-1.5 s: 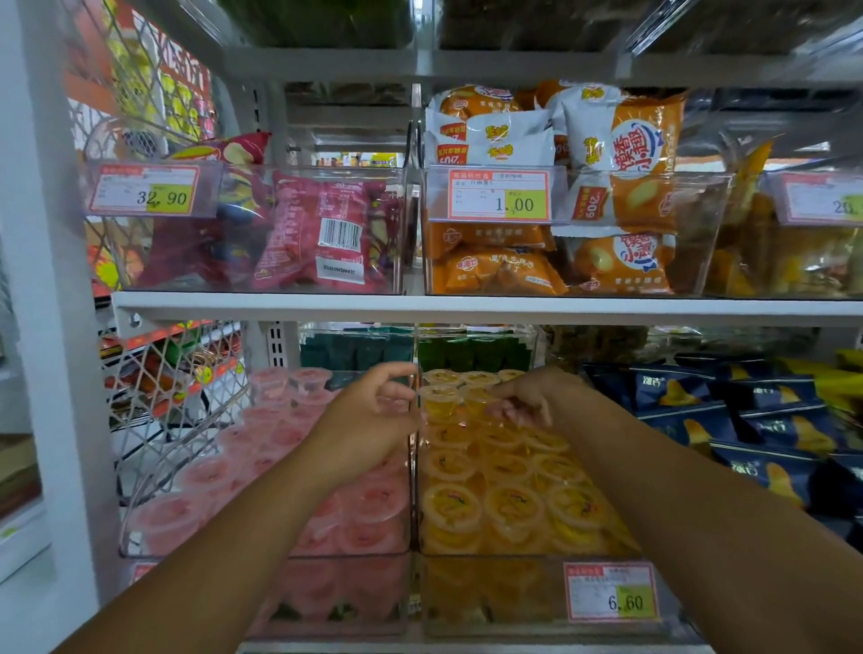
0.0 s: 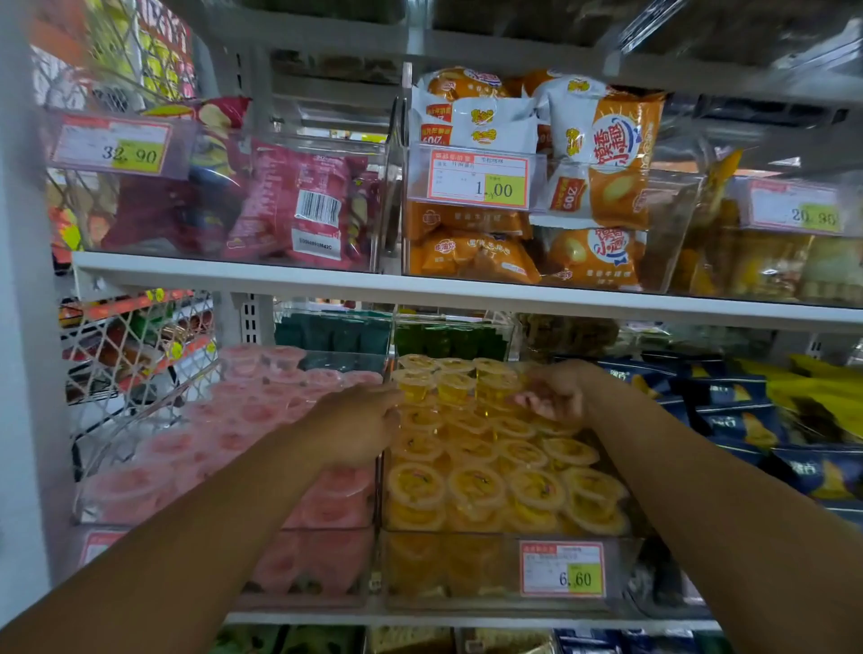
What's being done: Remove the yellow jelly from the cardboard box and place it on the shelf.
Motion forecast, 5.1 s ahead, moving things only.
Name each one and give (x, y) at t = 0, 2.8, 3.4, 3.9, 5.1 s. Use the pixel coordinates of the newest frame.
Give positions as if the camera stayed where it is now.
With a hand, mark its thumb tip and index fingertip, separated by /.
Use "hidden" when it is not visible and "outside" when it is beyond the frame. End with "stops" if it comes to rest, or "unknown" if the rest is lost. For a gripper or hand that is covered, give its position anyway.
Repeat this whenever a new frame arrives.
left hand: (399, 408)/(402, 410) outside outside outside outside
right hand: (519, 380)/(511, 384) outside outside outside outside

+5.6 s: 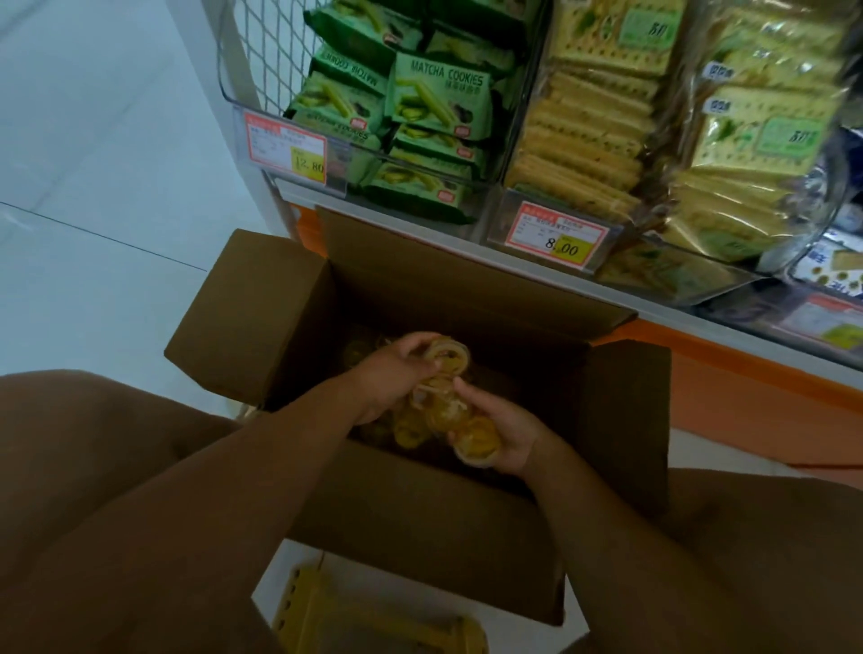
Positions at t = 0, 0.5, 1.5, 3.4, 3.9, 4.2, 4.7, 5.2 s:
bunch of yellow jelly cups: (444, 403) (450, 376) (482, 363) hidden hidden hidden hidden hidden
yellow jelly cup: (476, 440) (494, 414) (537, 425) outside hidden hidden hidden hidden
left hand: (441, 357)/(446, 338) (425, 347)/(429, 326) (482, 310)/(487, 317) unknown
right hand: (449, 382)/(426, 387) (478, 363)/(460, 368) (502, 363)/(493, 327) unknown

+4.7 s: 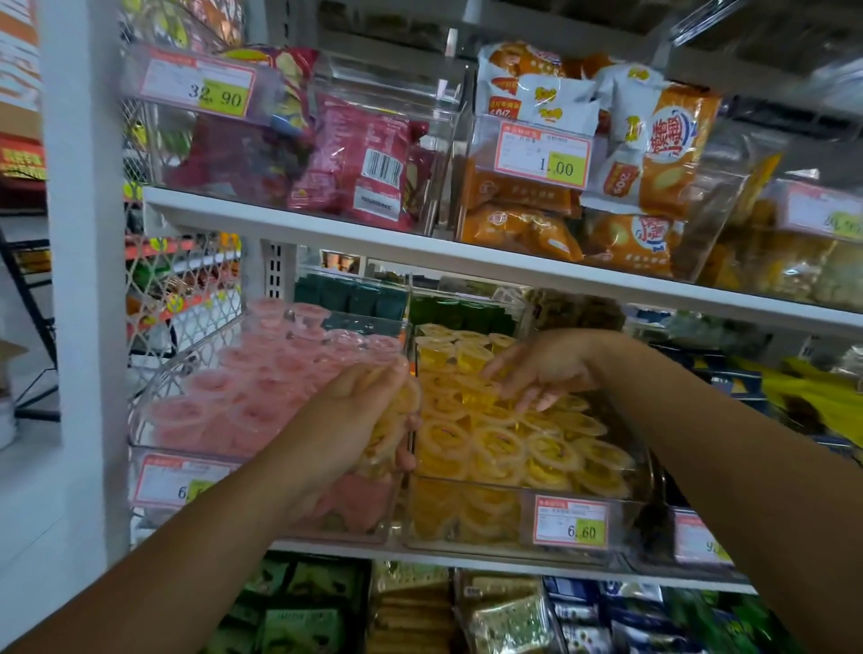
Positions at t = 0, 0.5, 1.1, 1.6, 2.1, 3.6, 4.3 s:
bunch of yellow jelly cups: (391, 425) (374, 422) (408, 425) hidden hidden hidden hidden
left hand: (399, 358)/(406, 383) (388, 363)/(396, 394) (427, 398)/(427, 390) (431, 377)/(424, 330) (423, 407)/(424, 381) (432, 399)/(430, 356) (422, 449)/(436, 398)
right hand: (499, 391)/(480, 378) (459, 366)/(462, 377) (470, 374)/(454, 355) (500, 356)/(501, 357) (497, 368)/(490, 367) (545, 381)/(543, 390) (547, 386)/(536, 380)

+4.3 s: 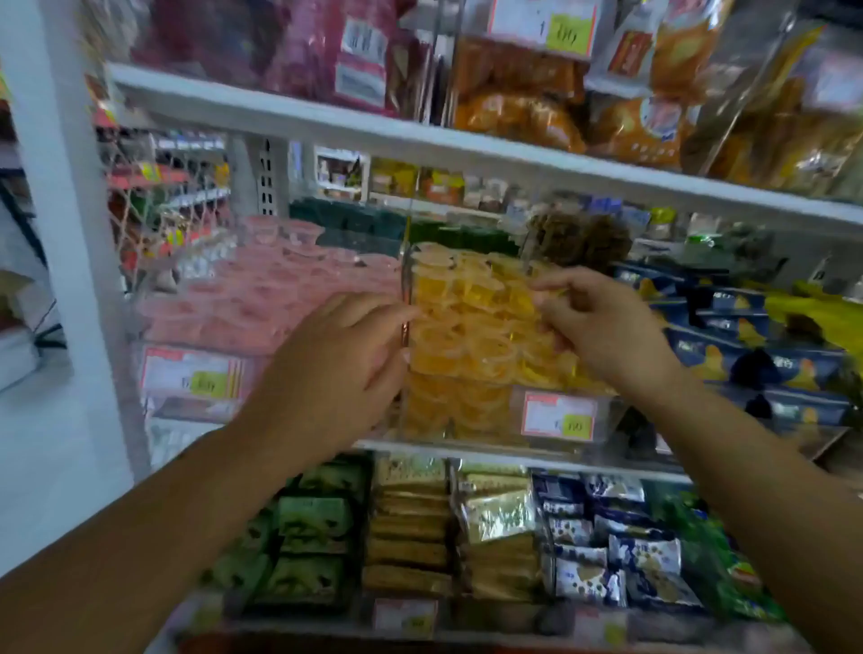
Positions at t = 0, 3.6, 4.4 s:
left hand: (409, 347)/(425, 300) outside outside
right hand: (538, 292)/(527, 288) outside outside

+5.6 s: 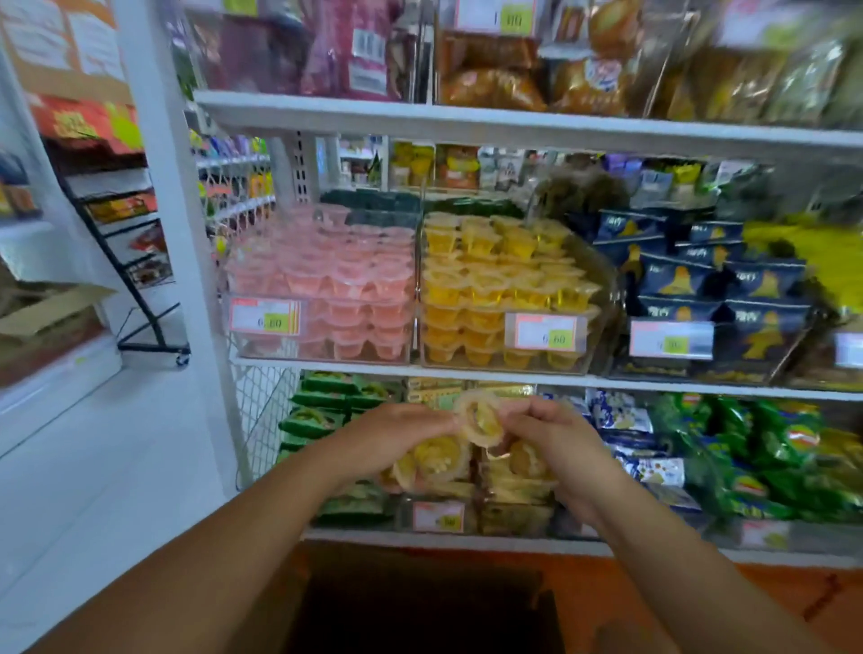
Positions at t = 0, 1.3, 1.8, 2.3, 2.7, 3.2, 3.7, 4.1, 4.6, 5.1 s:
bunch of yellow jelly cups: (452, 448) (385, 246) (371, 252) (366, 250) (369, 249) (428, 251) hidden hidden hidden hidden
left hand: (466, 413)/(465, 421) (423, 238)/(418, 241) (405, 254)/(403, 243) (403, 246)/(398, 247) (405, 238)/(405, 245) (460, 257)/(439, 240) (442, 261)/(439, 216) (428, 258)/(439, 231) (450, 258)/(474, 194) (486, 266)/(481, 208)
right hand: (500, 414)/(490, 424) (573, 236)/(574, 239) (522, 228)/(511, 224) (411, 209)/(436, 215) (448, 247)/(444, 240) (455, 241)/(447, 256) (510, 242)/(508, 244) (498, 242)/(492, 236) (509, 235)/(493, 226) (568, 229)/(566, 237)

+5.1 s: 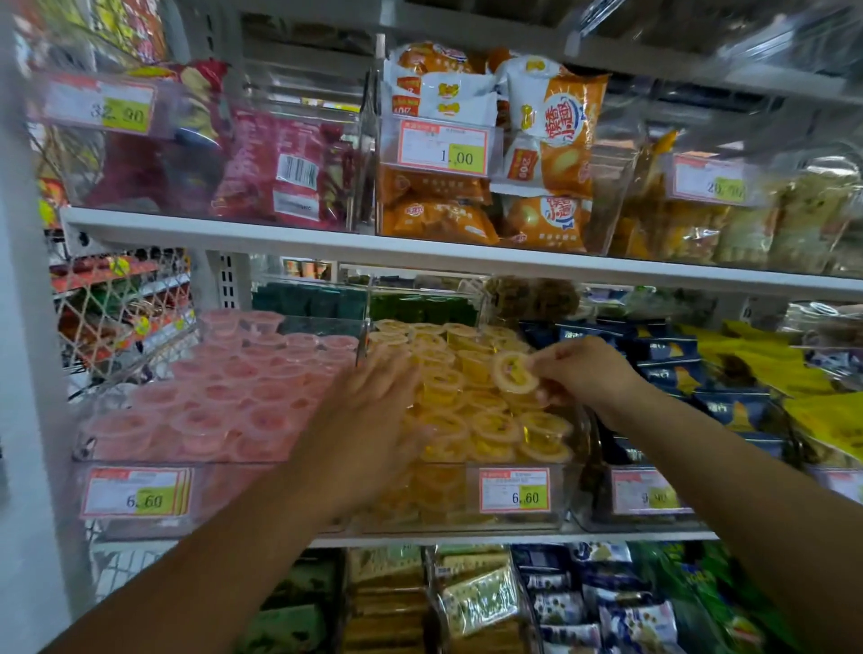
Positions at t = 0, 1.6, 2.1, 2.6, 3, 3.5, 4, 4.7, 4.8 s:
bunch of yellow jelly cups: hidden outside outside outside outside outside outside (488, 636) (524, 548)
left hand: (440, 421)/(431, 346) outside outside outside outside outside outside (485, 576)/(481, 574) (491, 517)/(485, 525)
right hand: (530, 363)/(528, 372) outside outside outside outside outside outside (509, 595)/outside (548, 506)/(550, 560)

